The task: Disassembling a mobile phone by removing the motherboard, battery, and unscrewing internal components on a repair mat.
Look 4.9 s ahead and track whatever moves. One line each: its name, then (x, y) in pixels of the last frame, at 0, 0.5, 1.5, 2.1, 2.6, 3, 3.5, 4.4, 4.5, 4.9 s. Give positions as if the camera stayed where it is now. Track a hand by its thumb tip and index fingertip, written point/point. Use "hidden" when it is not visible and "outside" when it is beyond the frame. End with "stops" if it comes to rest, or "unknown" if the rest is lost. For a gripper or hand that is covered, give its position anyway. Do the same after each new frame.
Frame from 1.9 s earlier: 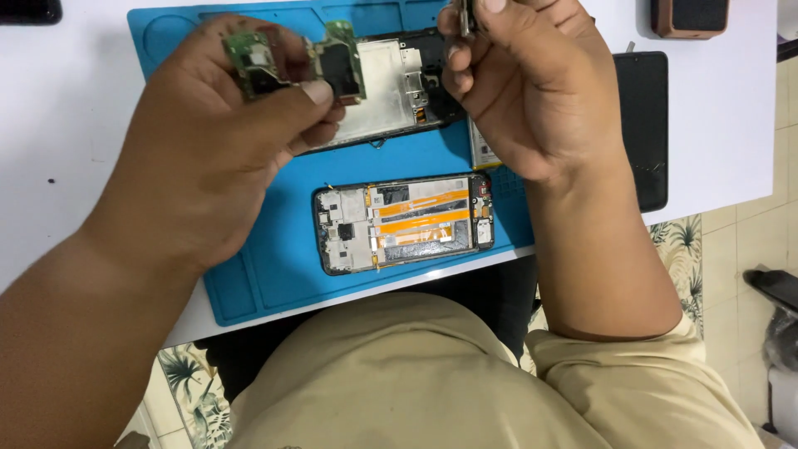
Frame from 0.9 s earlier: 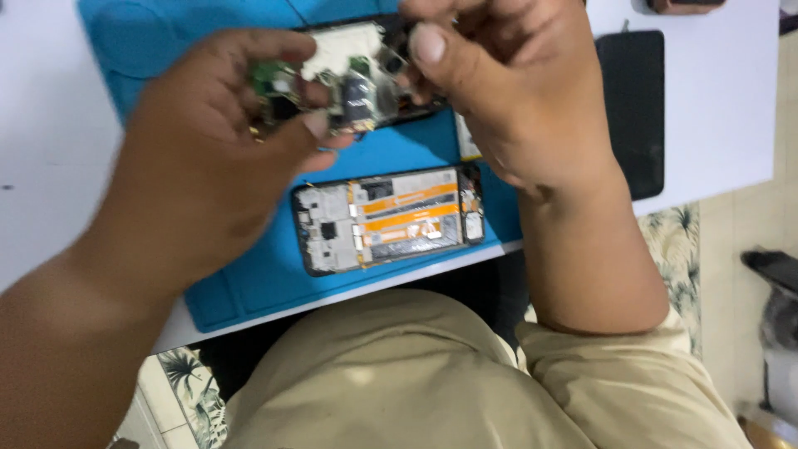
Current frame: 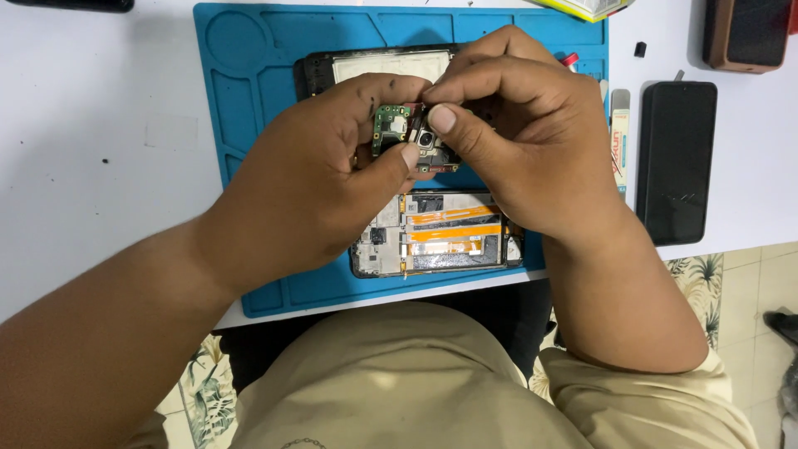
green phone motherboard: (411, 135) (412, 136) (420, 125) (423, 126) (421, 126) (421, 123) (426, 117) (428, 126) (429, 125) (424, 129)
left hand: (413, 150)/(431, 97) (403, 145)/(426, 96) (404, 138)/(410, 110) (406, 137)/(413, 117) (400, 139)/(407, 116) (400, 128)/(410, 102) (401, 123)/(416, 99) (403, 137)/(413, 107) (403, 137)/(413, 106) (395, 143)/(406, 107)
right hand: (429, 110)/(429, 94) (428, 109)/(424, 88) (431, 125)/(443, 102) (433, 131)/(444, 76) (431, 133)/(445, 76) (431, 130)/(448, 73) (439, 123)/(463, 64) stops

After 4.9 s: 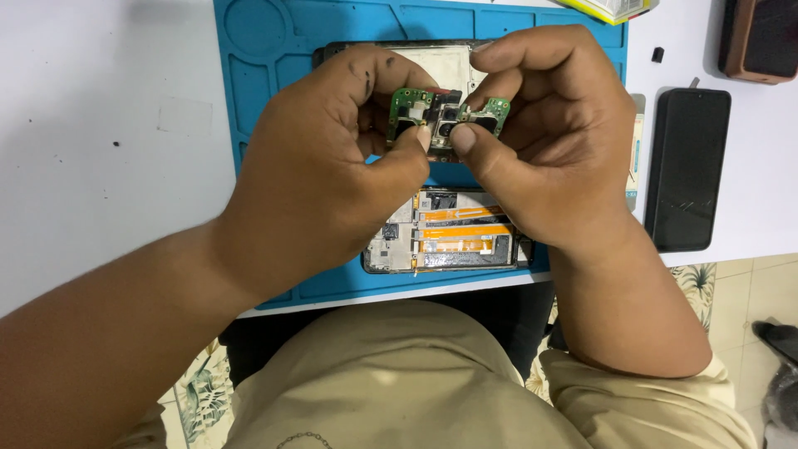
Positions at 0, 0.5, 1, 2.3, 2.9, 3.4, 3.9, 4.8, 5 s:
green phone motherboard: (448, 123) (448, 124) (451, 123) (442, 130) (445, 127) (412, 98) (382, 106) (395, 114) (395, 114)
small dual camera module: (448, 121) (449, 121) (453, 120) (445, 126) (448, 123) (416, 93) (389, 101) (395, 106) (395, 106)
silver screwdriver with red cap: (596, 59) (596, 59) (596, 59) (596, 59) (596, 59) (596, 59) (596, 59) (708, 166) (733, 190)
left hand: (419, 137)/(433, 100) (426, 136)/(435, 105) (435, 126)/(437, 108) (424, 120)/(423, 129) (427, 121)/(426, 122) (400, 81)/(396, 84) (380, 99)/(366, 61) (436, 285)/(471, 211) (410, 276)/(464, 213)
right hand: (460, 123)/(492, 58) (462, 123)/(496, 59) (464, 123)/(501, 58) (449, 139)/(491, 67) (452, 133)/(496, 64) (629, 19)/(651, 1) (695, 22)/(713, 50) (682, 105)/(675, 128) (690, 186)/(726, 178)

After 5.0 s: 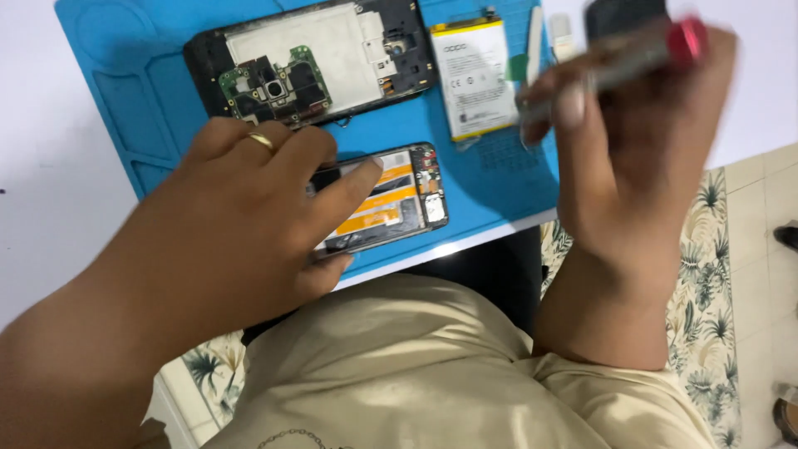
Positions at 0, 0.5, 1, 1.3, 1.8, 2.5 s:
silver screwdriver with red cap: (611, 72) (514, 193) (481, 201) (493, 231) (487, 227) (475, 229)
phone frame with orange flex cables: (362, 203) (340, 199) (341, 204) (340, 206) (331, 198) (327, 200)
left hand: (335, 256)/(367, 176) (321, 248)/(361, 180) (319, 262)/(362, 180) (316, 263)/(354, 189) (308, 209)/(342, 181) (301, 200)/(331, 185)
right hand: (570, 82)/(609, 62) (528, 173)/(485, 177) (437, 217)/(472, 158) (489, 250)/(454, 202) (447, 241)/(452, 191) (457, 222)/(433, 201)

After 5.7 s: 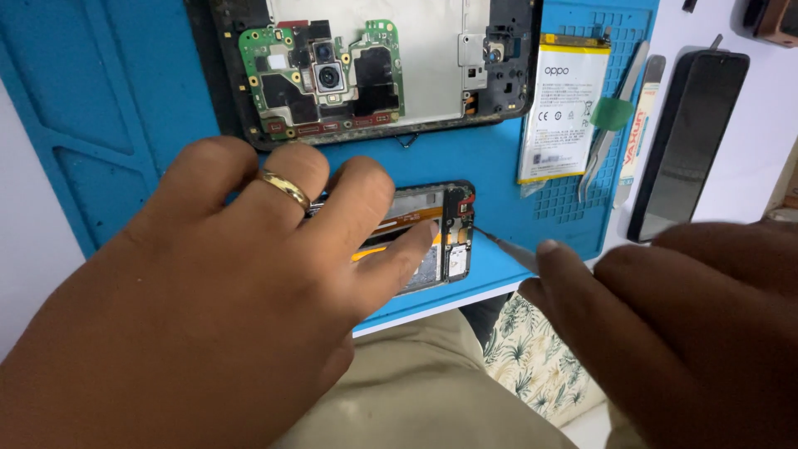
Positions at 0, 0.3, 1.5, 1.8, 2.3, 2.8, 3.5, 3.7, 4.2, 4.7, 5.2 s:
silver screwdriver with red cap: hidden (509, 247) (502, 243) (496, 242) (501, 239) (485, 235) (498, 233) stops
left hand: (335, 271)/(401, 230) (324, 274)/(402, 229) (331, 279)/(393, 230) (330, 283)/(393, 231) (326, 289)/(385, 233) (329, 292)/(385, 233) (321, 273)/(379, 242) (324, 289)/(373, 249) (330, 298)/(369, 254) (322, 283)/(386, 238) (320, 279)/(360, 254)

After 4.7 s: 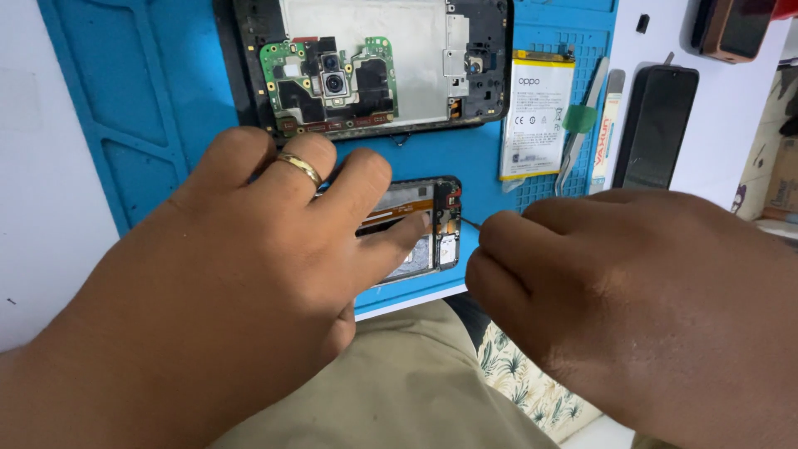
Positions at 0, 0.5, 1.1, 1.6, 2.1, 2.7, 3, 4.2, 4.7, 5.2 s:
silver screwdriver with red cap: (474, 224) (477, 227) (486, 229) (482, 229) (478, 229) (523, 191) (503, 207) (514, 199) (486, 207) (479, 207)
left hand: (324, 269)/(380, 227) (322, 264)/(357, 241) (323, 269)/(370, 232) (320, 272)/(352, 248) (327, 280)/(367, 237) (327, 286)/(374, 231) (318, 275)/(386, 222) (322, 273)/(393, 217) (335, 298)/(383, 216) (332, 284)/(385, 217)
right hand: (525, 307)/(511, 285) (536, 291)/(505, 265) (528, 274)/(519, 244) (540, 272)/(525, 261) (539, 301)/(491, 226) (529, 229)/(526, 175) (499, 227)/(498, 204) (539, 228)/(534, 186) (518, 242)/(507, 215) (510, 236)/(502, 216)

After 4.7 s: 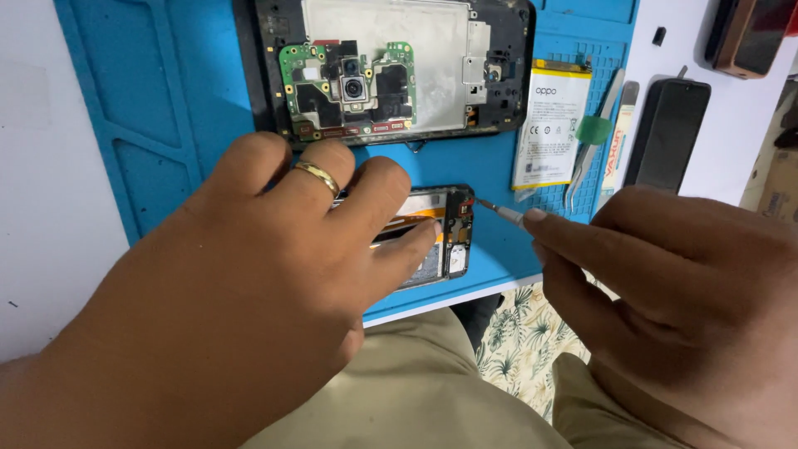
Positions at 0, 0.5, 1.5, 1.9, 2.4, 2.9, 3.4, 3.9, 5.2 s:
silver screwdriver with red cap: (511, 216) (504, 215) (485, 208) (479, 206) (486, 208) (485, 206) (482, 206) (477, 201) (516, 220)
left hand: (354, 302)/(406, 221) (352, 288)/(409, 222) (366, 254)/(402, 215) (368, 256)/(408, 220) (360, 245)/(391, 220) (364, 243)/(394, 216) (360, 233)/(381, 224) (367, 233)/(391, 212) (363, 238)/(400, 213)
right hand: (542, 252)/(533, 224) (534, 245)/(527, 226) (533, 257)/(514, 199) (499, 241)/(527, 240) (518, 234)/(519, 214) (514, 244)/(523, 234) (502, 243)/(526, 253) (526, 224)/(522, 221) (537, 257)/(536, 230)

